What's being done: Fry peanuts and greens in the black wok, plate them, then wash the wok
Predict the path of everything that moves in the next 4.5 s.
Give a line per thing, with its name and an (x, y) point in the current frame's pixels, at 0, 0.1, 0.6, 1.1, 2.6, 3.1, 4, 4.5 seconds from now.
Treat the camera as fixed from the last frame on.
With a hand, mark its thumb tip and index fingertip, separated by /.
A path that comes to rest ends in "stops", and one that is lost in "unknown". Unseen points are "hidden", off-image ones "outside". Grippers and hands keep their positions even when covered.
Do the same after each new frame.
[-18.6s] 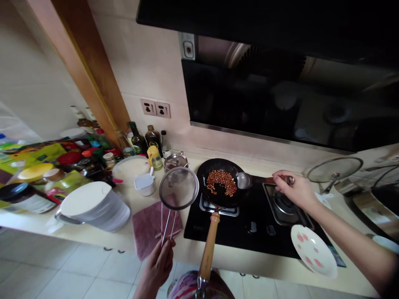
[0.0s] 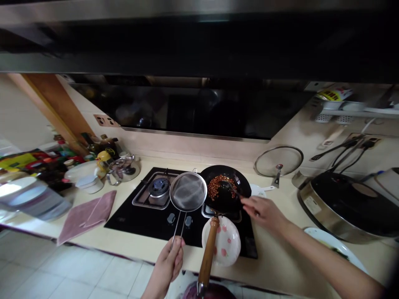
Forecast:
metal mesh strainer: (188, 191) (187, 192) (180, 199) (180, 197) (173, 201) (174, 201) (175, 194) (190, 182)
metal spatula with wooden handle: (240, 196) (251, 185) (237, 189) (240, 216) (248, 189) (254, 183) (240, 198) (243, 196)
red fried peanuts: (222, 185) (220, 188) (215, 193) (219, 198) (217, 193) (219, 187) (213, 187) (217, 187)
left hand: (182, 237)/(184, 248) (179, 238)/(183, 249) (174, 247)/(175, 252) (174, 244)/(175, 249) (168, 250)/(169, 251) (169, 249)/(170, 251) (169, 238)/(171, 245) (182, 211)/(181, 209)
right hand: (249, 209)/(243, 207) (260, 188)/(256, 186) (245, 188)/(243, 188) (255, 235)/(246, 233) (247, 174)/(251, 181) (257, 175)/(257, 177) (251, 195)/(252, 196) (255, 199)/(254, 198)

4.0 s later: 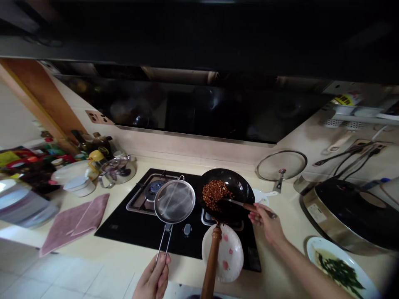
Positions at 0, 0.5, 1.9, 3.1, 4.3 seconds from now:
metal mesh strainer: (175, 202) (191, 189) (211, 184) (216, 193) (211, 186)
metal spatula with wooden handle: (245, 206) (248, 204) (264, 201) (258, 203) (255, 205)
red fried peanuts: (215, 194) (220, 193) (211, 185) (215, 194) (211, 187)
left hand: (168, 254)/(170, 261) (183, 224)/(182, 219) (201, 211)/(200, 210) (207, 218)/(205, 217) (197, 215)/(197, 213)
right hand: (258, 204)/(257, 204) (263, 208)/(260, 206) (271, 193)/(271, 196) (277, 215)/(274, 211) (269, 196)/(270, 198)

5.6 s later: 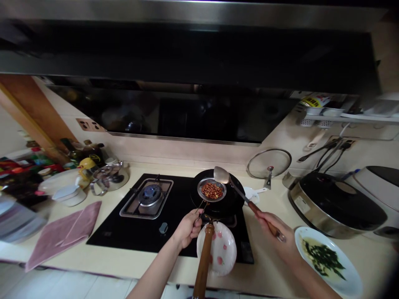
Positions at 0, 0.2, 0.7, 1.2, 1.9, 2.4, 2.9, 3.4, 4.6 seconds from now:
metal mesh strainer: (211, 190) (209, 187) (202, 183) (201, 185) (204, 196) (211, 190) (205, 186) (203, 195) (208, 189)
metal spatula with wooden handle: (246, 200) (251, 194) (241, 196) (235, 202) (246, 190) (247, 197) (248, 197) (233, 193) (237, 215)
red fried peanuts: (212, 192) (209, 189) (202, 184) (202, 186) (204, 198) (212, 192) (205, 187) (203, 196) (208, 191)
left hand: (202, 211)/(201, 213) (199, 210)/(199, 211) (189, 207)/(191, 207) (188, 209)/(190, 210) (189, 220)/(189, 223) (201, 211)/(201, 213) (192, 209)/(192, 210) (188, 219)/(187, 223) (198, 212)/(197, 217)
right hand: (260, 223)/(257, 215) (262, 207)/(260, 203) (252, 195)/(251, 196) (246, 199)/(246, 201) (263, 190)/(262, 191) (263, 211)/(261, 206) (260, 192)/(261, 193) (247, 195)/(246, 195) (261, 244)/(245, 238)

